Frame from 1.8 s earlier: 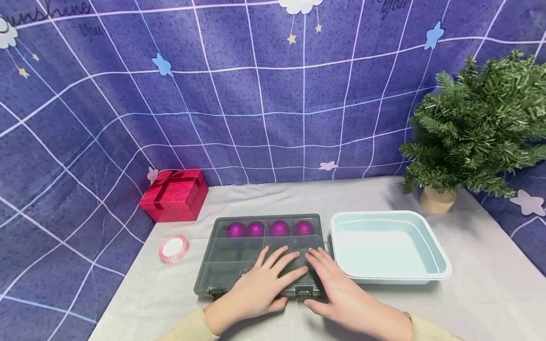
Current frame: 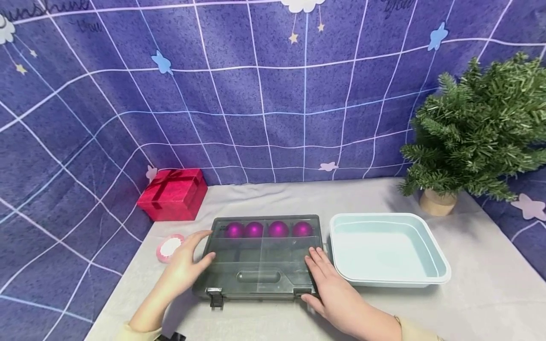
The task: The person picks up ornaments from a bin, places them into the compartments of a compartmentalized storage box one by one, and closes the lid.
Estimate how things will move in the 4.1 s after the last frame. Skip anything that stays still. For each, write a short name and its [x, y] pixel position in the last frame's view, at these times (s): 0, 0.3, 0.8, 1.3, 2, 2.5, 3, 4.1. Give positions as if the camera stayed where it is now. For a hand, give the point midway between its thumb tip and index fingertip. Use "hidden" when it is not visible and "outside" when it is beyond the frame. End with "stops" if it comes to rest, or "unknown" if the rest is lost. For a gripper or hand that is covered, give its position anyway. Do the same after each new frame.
left hand: [210, 244] [206, 253] stops
right hand: [298, 276] [298, 276] [292, 277] [234, 319] [219, 316] [216, 313] [208, 322] [210, 279]

